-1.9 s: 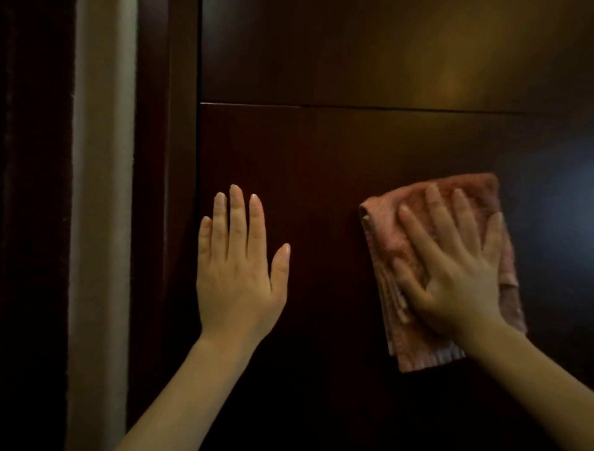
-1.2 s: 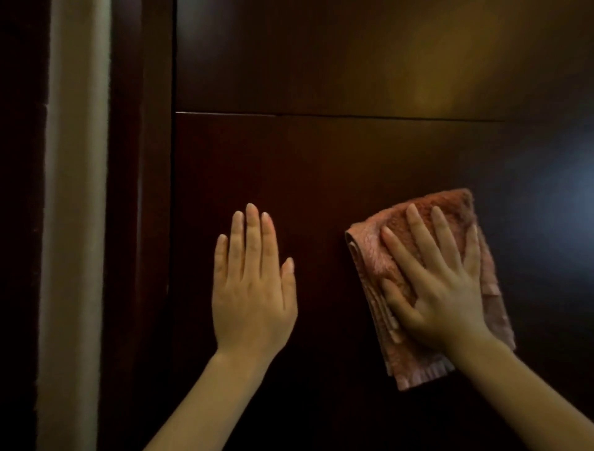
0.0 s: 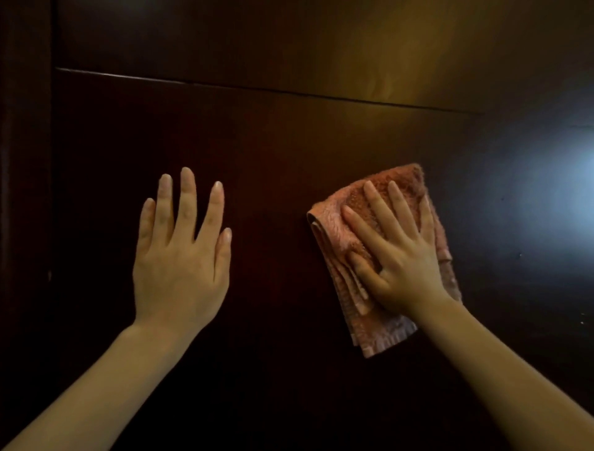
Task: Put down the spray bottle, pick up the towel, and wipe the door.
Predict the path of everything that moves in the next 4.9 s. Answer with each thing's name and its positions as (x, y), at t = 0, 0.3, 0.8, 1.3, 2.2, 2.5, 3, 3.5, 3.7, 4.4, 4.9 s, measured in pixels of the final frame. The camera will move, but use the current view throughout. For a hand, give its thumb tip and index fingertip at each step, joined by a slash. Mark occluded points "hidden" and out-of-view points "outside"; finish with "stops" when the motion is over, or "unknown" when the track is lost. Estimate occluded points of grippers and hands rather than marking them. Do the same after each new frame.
pink towel: (385, 258) (372, 297) (423, 260) (425, 251) (473, 250) (494, 231) (524, 214) (517, 242) (533, 234) (535, 256) (555, 255)
left hand: (226, 226)/(204, 178) (292, 231)/(271, 185) (292, 235)/(269, 187) (297, 238)/(292, 193) (360, 225)/(337, 180) (363, 227)/(340, 181) (371, 233)/(337, 183) (433, 236)/(409, 189) (446, 261)/(428, 209) stops
right hand: (347, 246)/(346, 201) (334, 281)/(341, 234) (376, 227)/(410, 184) (383, 233)/(393, 186) (426, 233)/(443, 190) (453, 203)/(478, 164) (495, 186)/(515, 152) (487, 214)/(504, 181) (510, 207)/(536, 176) (511, 227)/(548, 199) (521, 230)/(550, 194)

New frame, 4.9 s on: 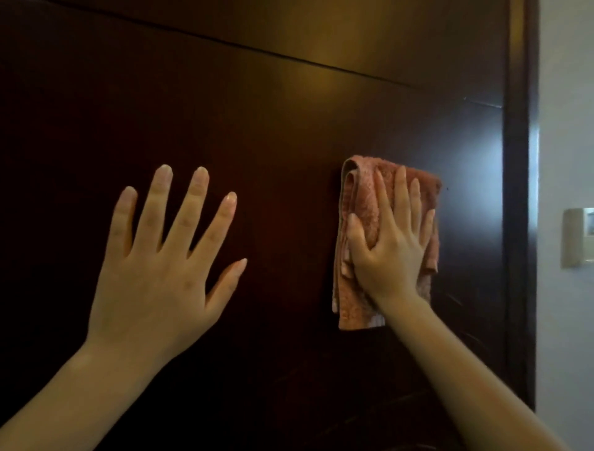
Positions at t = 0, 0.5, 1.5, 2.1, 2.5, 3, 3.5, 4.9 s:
pink towel: (386, 242) (398, 256) (390, 273) (432, 262) (449, 258) (445, 267) (482, 293) (421, 240)
left hand: (239, 260)/(222, 191) (240, 261)/(223, 191) (284, 243)/(273, 184) (329, 258)/(326, 205) (355, 257)/(356, 209) (354, 259)/(352, 208) (355, 260)/(353, 210) (352, 259)/(334, 206)
right hand: (352, 213)/(383, 169) (375, 227)/(411, 191) (361, 245)/(403, 210) (412, 233)/(458, 207) (432, 228)/(478, 205) (417, 238)/(453, 205) (469, 264)/(498, 245) (383, 218)/(409, 174)

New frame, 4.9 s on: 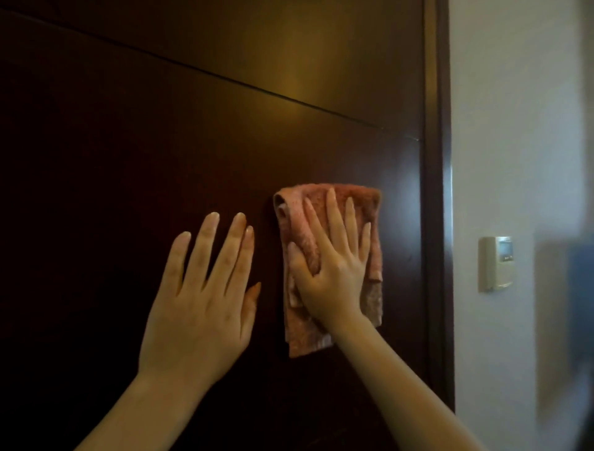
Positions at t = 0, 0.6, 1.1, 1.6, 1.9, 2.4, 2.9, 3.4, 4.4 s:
pink towel: (330, 265) (328, 357) (392, 382) (365, 363) (352, 409) (319, 416) (281, 422) outside outside
left hand: (253, 286)/(237, 226) (244, 320)/(236, 261) (245, 320)/(239, 261) (246, 345)/(242, 284) (246, 343)/(242, 285) (131, 407)/(153, 338) (90, 401)/(78, 328) (29, 432)/(20, 355) outside
right hand: (294, 241)/(320, 196) (305, 322)/(346, 290) (388, 346)/(415, 330) (357, 335)/(390, 311) (342, 376)/(384, 353) (297, 380)/(345, 348) (225, 418)/(234, 358) outside outside

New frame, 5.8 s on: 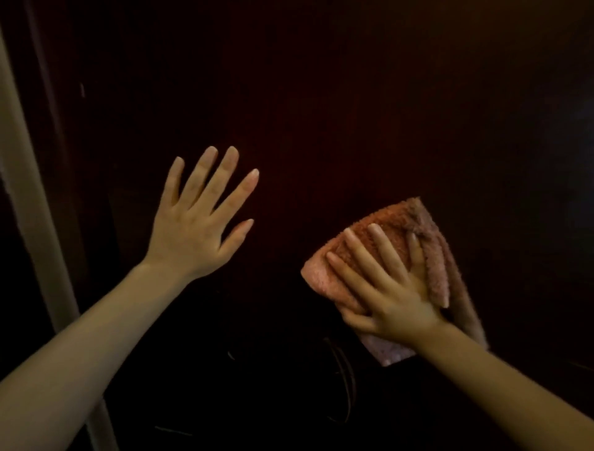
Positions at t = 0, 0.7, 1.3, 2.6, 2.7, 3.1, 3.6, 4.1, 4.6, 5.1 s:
pink towel: (396, 281) (374, 254) (301, 242) (270, 286) (286, 262) (220, 306) (265, 303) (285, 283) (293, 320) (253, 354)
left hand: (250, 215)/(253, 164) (219, 206)/(220, 152) (183, 171)/(163, 111) (170, 170)/(157, 116) (170, 168)/(158, 117) (169, 167)/(158, 118) (166, 169)/(152, 118) (169, 196)/(148, 149) (186, 275)/(167, 244) (181, 294)/(167, 254)
right hand: (332, 291)/(330, 244) (310, 258)/(311, 211) (241, 256)/(236, 206) (229, 301)/(211, 260) (237, 276)/(225, 230) (184, 321)/(176, 285) (219, 312)/(207, 274) (234, 287)/(228, 256) (248, 326)/(244, 283) (206, 364)/(198, 324)

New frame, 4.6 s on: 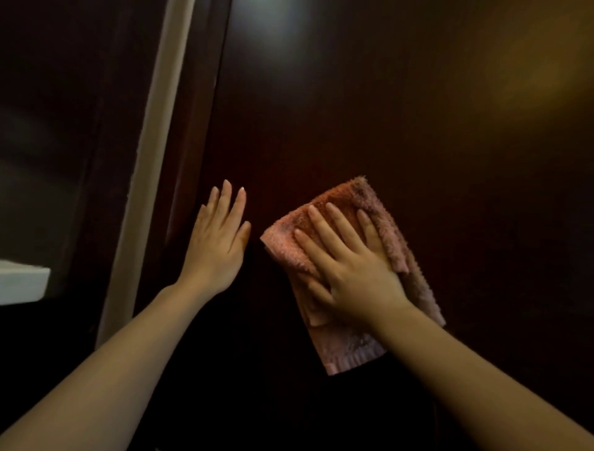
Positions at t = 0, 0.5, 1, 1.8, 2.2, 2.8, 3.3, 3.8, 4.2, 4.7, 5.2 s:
pink towel: (352, 273) (302, 325) (334, 301) (320, 357) (383, 310) (452, 323) (431, 354) (444, 359) (520, 330) (463, 420) (521, 346)
left hand: (249, 220)/(242, 183) (241, 235)/(236, 203) (238, 242)/(237, 203) (244, 245)/(233, 206) (244, 246)/(229, 211) (268, 286)/(246, 249) (267, 285)/(246, 247) (266, 285)/(248, 247) (266, 282)/(248, 248) (292, 308)/(263, 272) (290, 303)/(259, 269)
right hand: (303, 272)/(301, 230) (248, 330)/(248, 282) (277, 303)/(285, 253) (284, 376)/(266, 332) (336, 322)/(322, 274) (401, 334)/(381, 284) (390, 367)/(369, 313) (402, 373)/(378, 320) (463, 318)/(468, 264) (413, 424)/(397, 358) (477, 354)/(447, 305)

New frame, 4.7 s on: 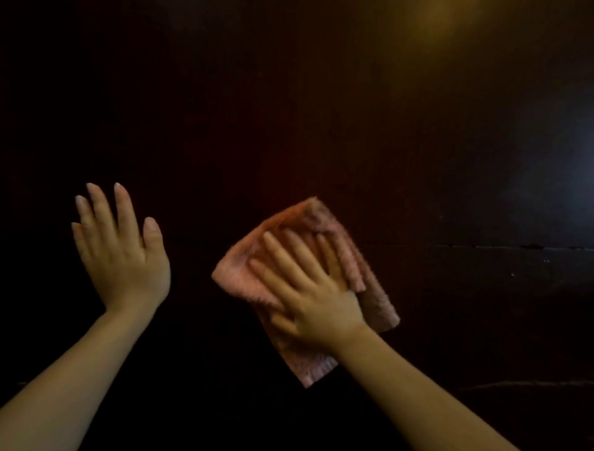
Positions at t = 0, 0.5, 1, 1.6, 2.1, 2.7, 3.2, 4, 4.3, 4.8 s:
pink towel: (307, 289) (350, 223) (370, 216) (420, 204) (386, 244) (391, 241) (412, 223) (491, 224) (530, 224) (485, 217)
left hand: (147, 219)/(109, 184) (149, 215)/(108, 183) (263, 216)/(235, 173) (267, 217)/(238, 173) (264, 216)/(238, 179) (265, 218)/(239, 178) (265, 219)/(236, 177) (381, 232)/(348, 190) (384, 233)/(353, 189) (383, 234)/(355, 190)
right hand: (269, 300)/(256, 251) (317, 235)/(298, 199) (338, 231)/(319, 190) (387, 220)/(369, 178) (345, 231)/(363, 179) (350, 232)/(364, 181) (368, 207)/(396, 159) (458, 207)/(492, 156) (500, 204)/(540, 160) (465, 187)/(510, 150)

